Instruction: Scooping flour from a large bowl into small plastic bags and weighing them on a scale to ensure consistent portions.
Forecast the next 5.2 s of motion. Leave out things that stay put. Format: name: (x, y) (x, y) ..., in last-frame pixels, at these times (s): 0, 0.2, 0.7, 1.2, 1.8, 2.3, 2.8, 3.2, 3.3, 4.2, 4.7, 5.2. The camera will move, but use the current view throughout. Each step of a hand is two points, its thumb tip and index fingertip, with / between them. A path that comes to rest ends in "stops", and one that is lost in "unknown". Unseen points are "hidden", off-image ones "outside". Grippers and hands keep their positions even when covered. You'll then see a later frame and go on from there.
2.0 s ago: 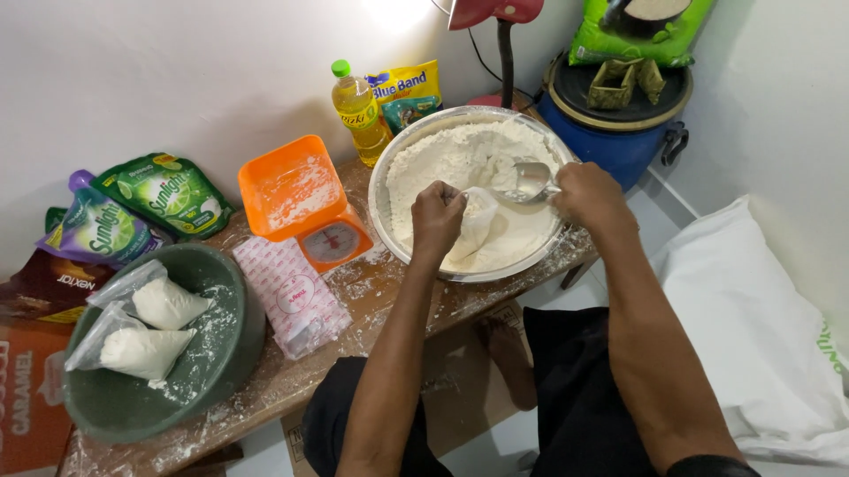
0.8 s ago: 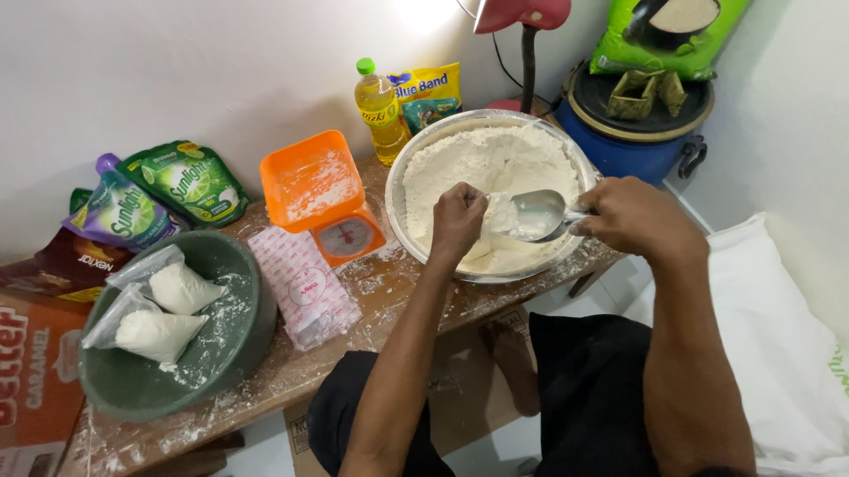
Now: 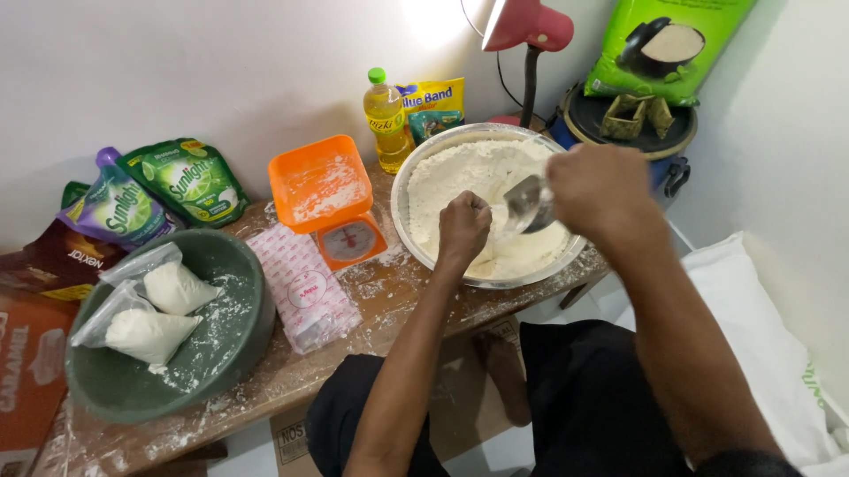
metal flour scoop: (529, 204) (566, 190) (529, 221) (516, 224) stops
small clear plastic bag of flour: (494, 232) (499, 233) (495, 233) (494, 234) (482, 222) (480, 206) (438, 188) (353, 164) (337, 160) (308, 170) stops
left hand: (488, 212)/(486, 211) (488, 212)/(485, 210) (486, 211)/(484, 211) (488, 210)/(484, 210) (465, 211)/(465, 206) (461, 182)/(463, 177) (409, 163)/(413, 154) (306, 138)/(311, 126) (287, 132)/(290, 120) (263, 141)/(273, 148) (247, 188)/(250, 187) (272, 249)/(275, 242)
right hand: (562, 185)/(563, 199) (605, 189)/(601, 207) (557, 215)/(553, 221) (519, 211)/(523, 221) (495, 205)/(501, 219) (499, 187)/(504, 205) (456, 167)/(459, 184) (367, 137)/(379, 153) (347, 130)/(365, 149) (313, 142)/(332, 161) (335, 157)/(350, 165) (385, 208)/(392, 213)

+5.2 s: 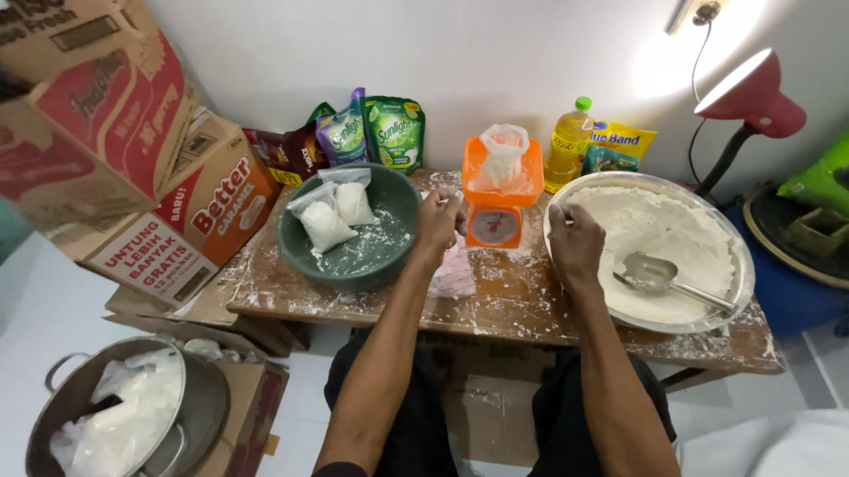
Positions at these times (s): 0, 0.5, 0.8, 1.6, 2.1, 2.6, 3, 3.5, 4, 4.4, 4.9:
small clear plastic bag of flour: (501, 158) (501, 158) (501, 158) (501, 158) (508, 154) (509, 147) (538, 142) (602, 184) (628, 242) (640, 269) (619, 265)
left hand: (455, 198)/(456, 196) (452, 209)/(456, 214) (454, 206)/(459, 211) (475, 139)/(476, 144) (495, 133)/(497, 146) (494, 129)/(502, 133) (524, 122)/(531, 126) (591, 155)/(592, 164) (624, 207)/(615, 213) (642, 244)/(638, 245) (632, 238)/(626, 241)
right hand: (555, 205)/(555, 212) (563, 216)/(561, 223) (550, 212)/(546, 222) (531, 150)/(529, 168) (524, 136)/(520, 164) (525, 140)/(523, 154) (562, 132)/(556, 147) (638, 166)/(627, 187) (662, 220)/(655, 239) (671, 251)/(664, 267) (688, 281)/(686, 280)

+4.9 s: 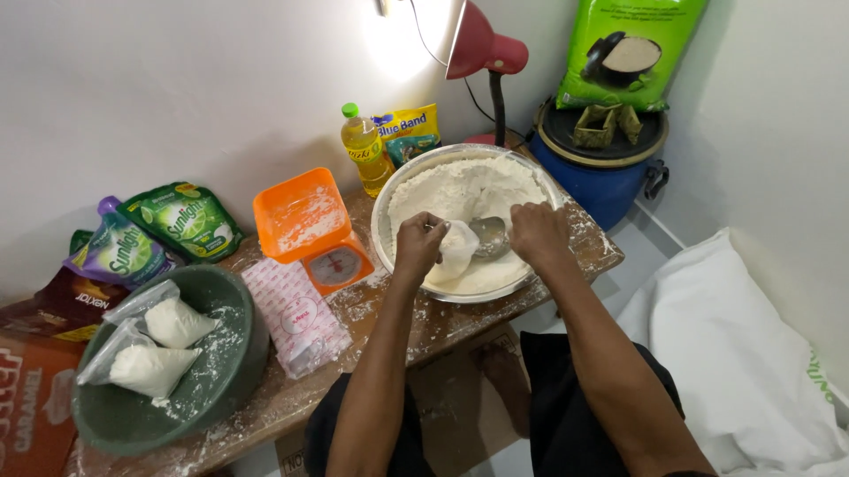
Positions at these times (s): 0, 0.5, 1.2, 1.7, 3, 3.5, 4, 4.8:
metal flour scoop: (494, 237) (500, 237) (507, 230) (516, 223) (470, 237) (496, 215) (504, 231) (488, 241)
left hand: (447, 224)/(446, 227) (438, 225)/(435, 229) (452, 225)/(450, 229) (451, 227)/(449, 229) (454, 230)/(452, 232) (456, 236)/(453, 228) (456, 246)/(453, 233) (447, 243)/(450, 233)
right hand: (517, 231)/(517, 230) (526, 234)/(524, 245) (530, 232)/(531, 245) (546, 234)/(550, 238) (492, 219)/(497, 229) (533, 216)/(549, 219) (530, 226)/(529, 232) (470, 233)/(476, 245)

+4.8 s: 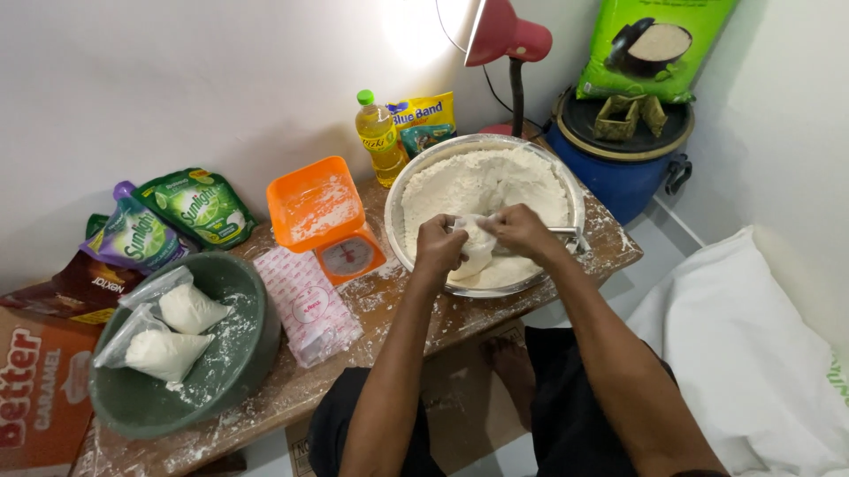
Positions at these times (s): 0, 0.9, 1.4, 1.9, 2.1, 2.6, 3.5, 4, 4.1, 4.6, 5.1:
small clear plastic bag of flour: (475, 246) (465, 229) (432, 227) (334, 202) (292, 187) (305, 195) stops
left hand: (461, 237)/(464, 226) (446, 209)/(443, 210) (408, 197)/(410, 201) (292, 174)/(299, 180) (247, 162)/(255, 168) (264, 170)/(271, 180) (235, 242)/(261, 258) (257, 283)/(273, 280) (261, 284)/(277, 280) (258, 288)/(275, 287) (258, 255)/(275, 260)
right hand: (484, 226)/(490, 239) (477, 205)/(485, 217) (445, 192)/(457, 213) (349, 157)/(370, 180) (311, 143)/(333, 164) (314, 162)/(328, 176) (351, 202)/(366, 221) (382, 245)/(388, 257) (383, 247)/(389, 259) (391, 244)/(395, 253) (369, 234)/(374, 243)

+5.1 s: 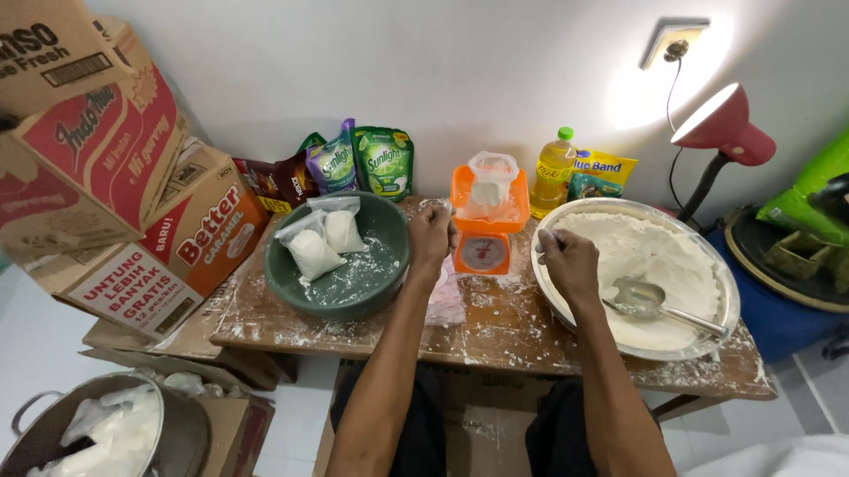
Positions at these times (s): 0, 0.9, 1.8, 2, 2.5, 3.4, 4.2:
small clear plastic bag of flour: (491, 184) (493, 183) (506, 168) (525, 173) (582, 230) (617, 289) (600, 297)
left hand: (448, 208)/(457, 218) (475, 157)/(476, 173) (491, 145)/(499, 150) (510, 148)/(518, 157) (576, 195)/(572, 205) (615, 263)/(615, 260) (607, 268)/(606, 269)
right hand: (539, 234)/(535, 244) (520, 160)/(516, 187) (526, 156)/(522, 173) (550, 161)/(544, 178) (612, 209)/(609, 233) (644, 272)/(640, 287) (667, 302)/(670, 304)

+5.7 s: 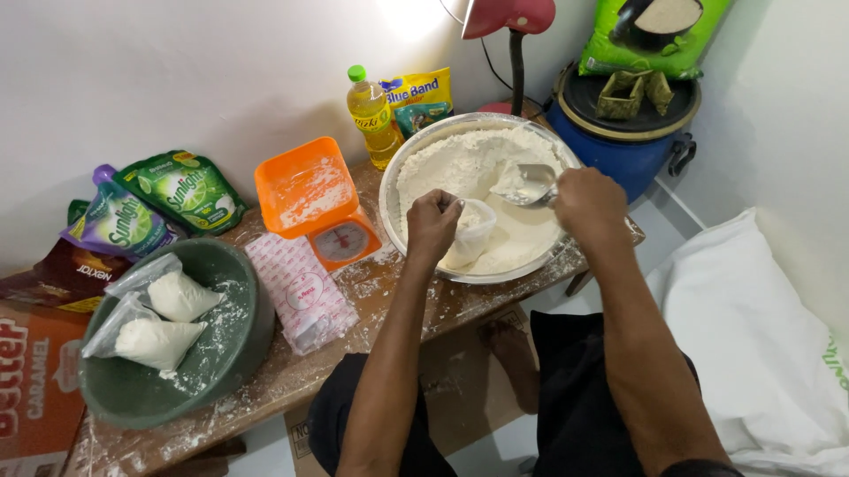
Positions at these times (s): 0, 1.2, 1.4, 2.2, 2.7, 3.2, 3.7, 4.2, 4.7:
metal flour scoop: (535, 186) (483, 216) (482, 216) (525, 205) (513, 217) (498, 223) stops
small clear plastic bag of flour: (471, 232) (465, 234) (467, 233) (467, 232) (468, 233) (465, 237) (461, 227) (453, 207) (393, 181)
left hand: (461, 203)/(460, 205) (461, 204)/(462, 206) (461, 203)/(462, 205) (458, 203)/(457, 205) (457, 204)/(456, 205) (457, 204)/(454, 203) (439, 203)/(440, 207) (426, 176)/(429, 174) (357, 146)/(358, 139)
right hand: (562, 201)/(560, 208) (495, 186)/(503, 201) (502, 187)/(511, 211) (557, 190)/(549, 204) (548, 202)/(543, 213) (479, 210)/(491, 227) (466, 198)/(480, 213) (461, 174)/(472, 191) (401, 144)/(416, 168)

